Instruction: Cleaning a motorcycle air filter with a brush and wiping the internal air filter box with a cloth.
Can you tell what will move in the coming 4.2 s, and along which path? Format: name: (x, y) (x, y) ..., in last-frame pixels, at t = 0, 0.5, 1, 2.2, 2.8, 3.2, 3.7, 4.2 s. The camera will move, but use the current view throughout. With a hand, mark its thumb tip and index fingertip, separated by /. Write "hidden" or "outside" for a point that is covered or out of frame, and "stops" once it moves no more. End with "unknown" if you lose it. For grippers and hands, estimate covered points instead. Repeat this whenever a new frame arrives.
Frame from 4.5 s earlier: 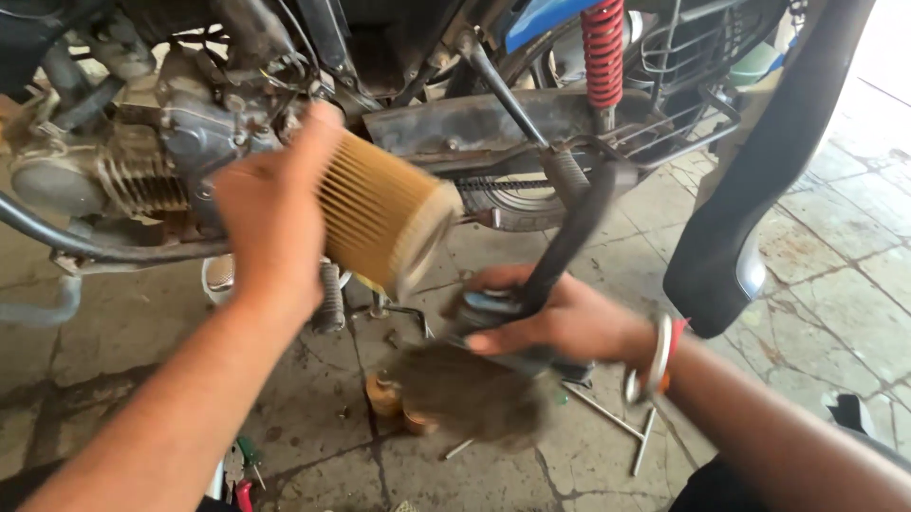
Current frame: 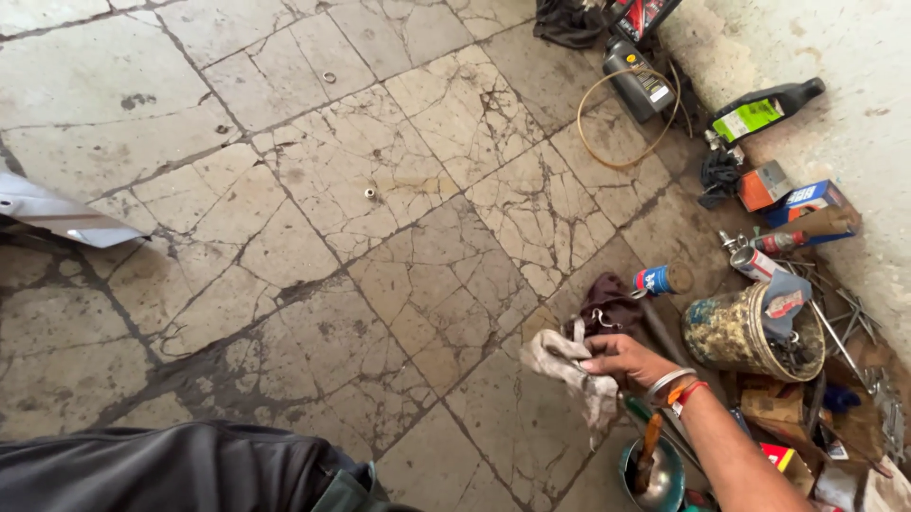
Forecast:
dirty beige cloth rag: (572, 370) (468, 22) hidden hidden hidden hidden hidden hidden
right hand: (588, 366)/(571, 357) (570, 9)/outside unknown

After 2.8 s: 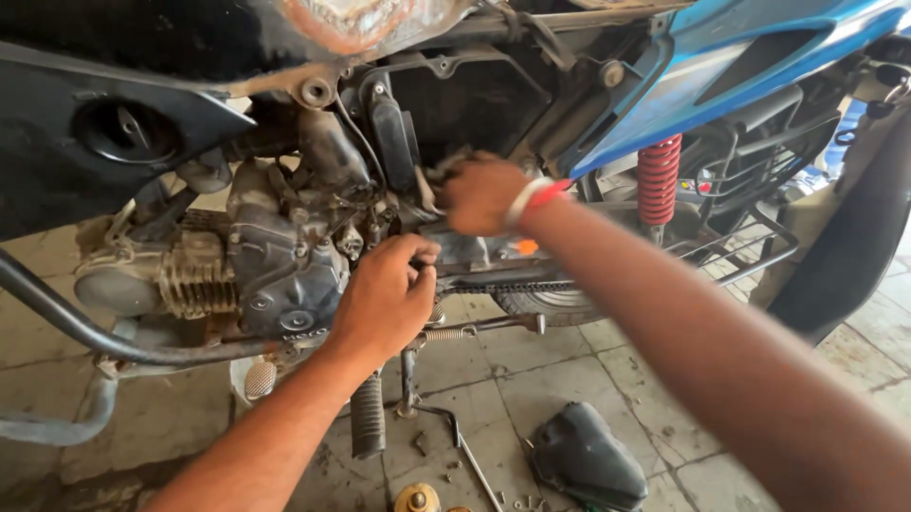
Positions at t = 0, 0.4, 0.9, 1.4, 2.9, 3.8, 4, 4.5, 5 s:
dirty beige cloth rag: (441, 179) (427, 159) (436, 194) (427, 159) (480, 80) (424, 60) (445, 61) (448, 52) (462, 76)
left hand: (429, 269)/(431, 251) (433, 301)/(436, 284) (426, 307)/(438, 293) (412, 332)/(429, 322) (404, 410)/(382, 405) (405, 402)/(384, 404) (406, 403)/(385, 405) (400, 402)/(384, 406) (397, 410)/(382, 407)
right hand: (464, 217)/(461, 204) (445, 228)/(440, 193) (467, 218)/(442, 205) (469, 244)/(440, 193) (468, 109)/(482, 91) (476, 25)/(449, 7) (518, 55)/(471, 43) (520, 38)/(458, 21) (468, 123)/(480, 86)

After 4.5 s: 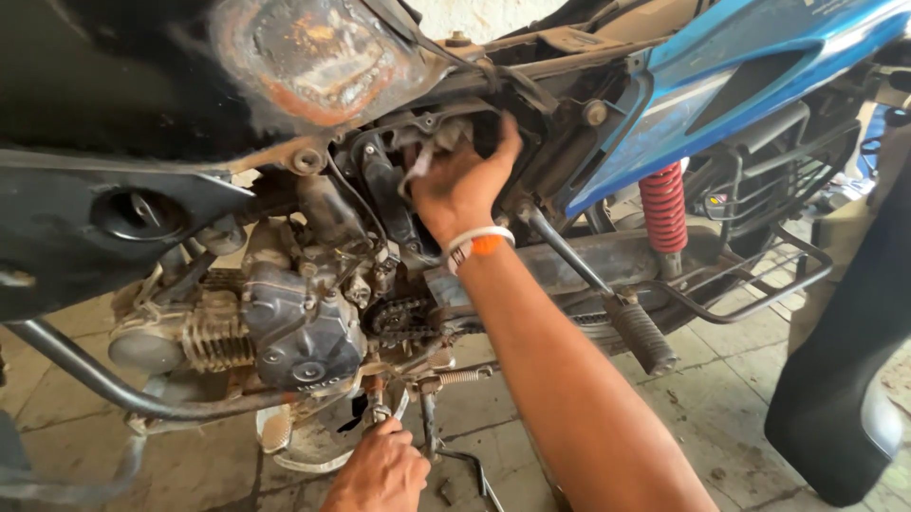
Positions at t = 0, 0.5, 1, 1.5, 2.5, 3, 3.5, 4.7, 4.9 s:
dirty beige cloth rag: (438, 142) (456, 159) (465, 177) (444, 223) (433, 164) (459, 182) (450, 162) (477, 166) (472, 171)
left hand: (421, 484)/(404, 489) (417, 495)/(402, 491) (414, 488)/(403, 488) (419, 480)/(405, 483) (430, 489)/(413, 484) (427, 481)/(410, 476) (427, 484)/(411, 481) (430, 486)/(411, 480) (430, 462)/(415, 464)
right hand: (506, 122)/(445, 114) (466, 201)/(475, 166) (479, 216)/(492, 207) (460, 247)/(473, 238) (457, 190)/(460, 176) (450, 224)/(454, 186) (458, 209)/(454, 175) (486, 199)/(496, 189) (484, 208)/(491, 178)

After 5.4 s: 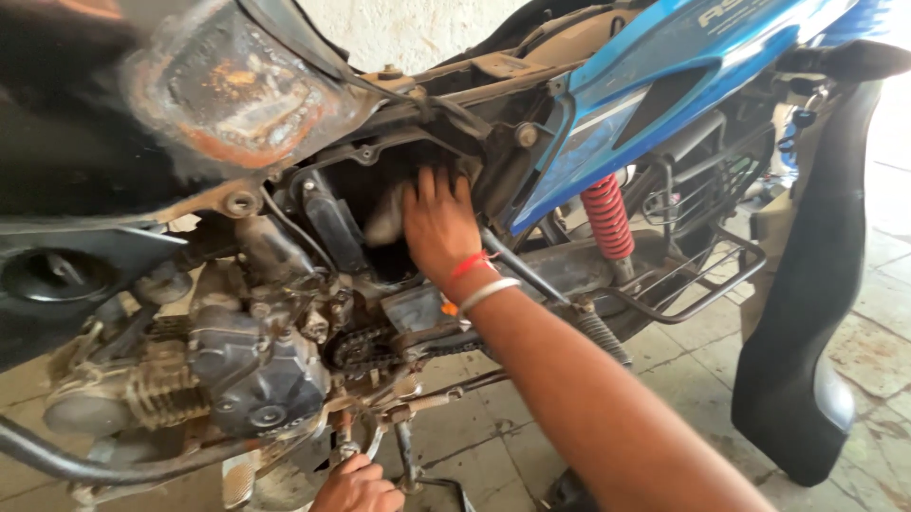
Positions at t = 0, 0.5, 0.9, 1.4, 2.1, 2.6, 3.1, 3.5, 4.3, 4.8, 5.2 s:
dirty beige cloth rag: (387, 216) (328, 188) (334, 199) (354, 199) (341, 284) (265, 213) (317, 226) (319, 361) (329, 309) (339, 239) (366, 284)
left hand: (400, 498)/outside outside outside outside outside outside outside outside outside stops
right hand: (416, 221)/(414, 185) (345, 189)/(339, 178) (343, 192)/(338, 199) (366, 222)/(347, 201) (356, 299)/(348, 278) (273, 226)/(276, 201) (293, 291)/(273, 264) (310, 307)/(302, 290) (346, 292)/(341, 289) (339, 249)/(348, 245) (356, 256)/(348, 243)

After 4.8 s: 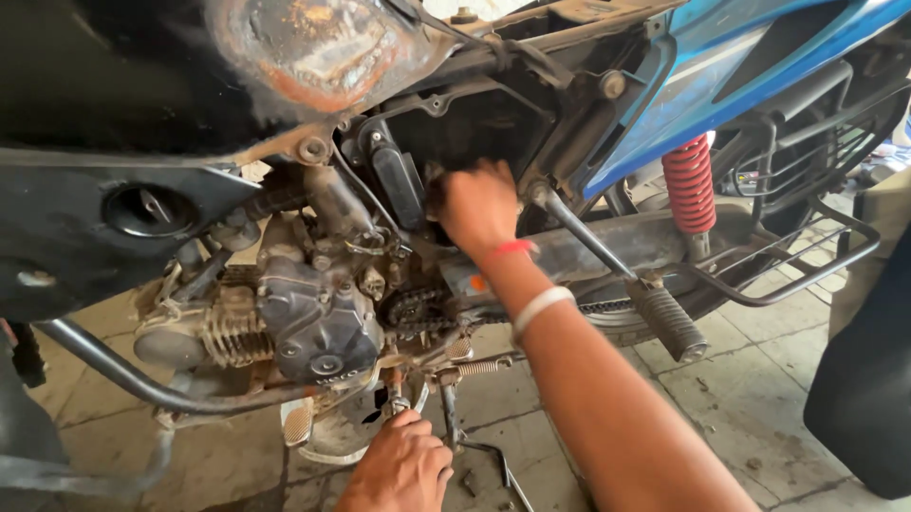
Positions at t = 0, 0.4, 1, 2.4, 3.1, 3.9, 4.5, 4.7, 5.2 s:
dirty beige cloth rag: (436, 191) (459, 239) (492, 306) (476, 367) (451, 206) (456, 201) (493, 128) (507, 124) (512, 109)
left hand: (443, 480)/(427, 479) (440, 474)/(424, 475) (438, 464)/(423, 469) (444, 464)/(430, 465) (443, 458)/(427, 462) (449, 461)/(430, 452) (447, 463)/(428, 457) (442, 467)/(428, 457) (449, 458)/(426, 456)
right hand: (436, 201)/(444, 198) (445, 211)/(437, 199) (528, 269)/(504, 264) (487, 359)/(481, 343) (481, 270)/(447, 208) (450, 209)/(464, 199) (499, 124)/(494, 118) (501, 125)/(502, 117) (514, 97)/(506, 106)

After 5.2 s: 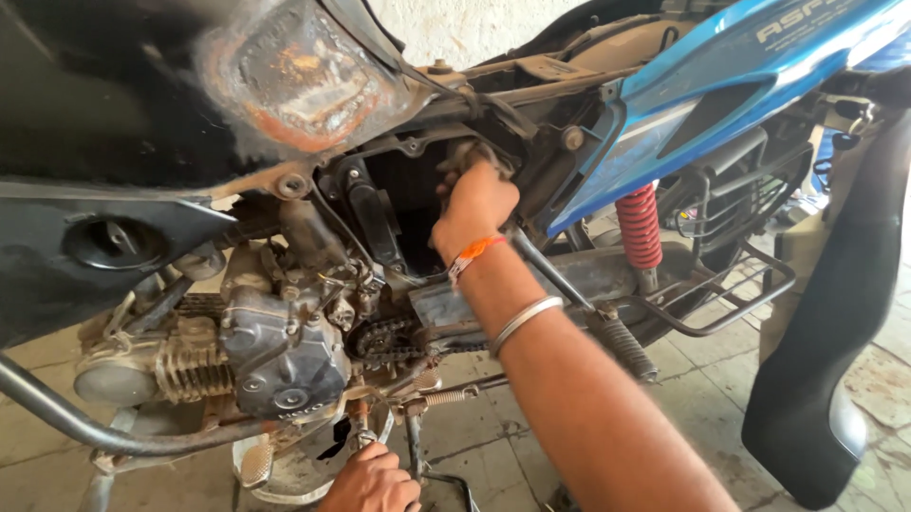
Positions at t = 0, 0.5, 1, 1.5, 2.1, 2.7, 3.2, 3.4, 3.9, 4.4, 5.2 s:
dirty beige cloth rag: (467, 161) (458, 155) (455, 168) (411, 158) (384, 167) (340, 173) (361, 141) (421, 116) (373, 137) (523, 83) (511, 99)
left hand: (417, 504)/(392, 505) (413, 508)/(389, 506) outside/(390, 506) (407, 508)/(383, 508) (395, 507)/(378, 501) (395, 509)/(378, 505) (399, 505)/(382, 500) (398, 504)/(378, 500) (394, 503)/(377, 497) (403, 495)/(384, 489) (404, 493)/(386, 488)
right hand: (468, 150)/(461, 158) (442, 160)/(452, 157) (459, 166)/(445, 163) (432, 142)/(411, 137) (415, 157)/(391, 153) (318, 184)/(324, 181) (378, 208)/(350, 149) (439, 167)/(422, 125) (368, 183)/(370, 163) (526, 138)/(515, 99) (512, 122)/(510, 92)

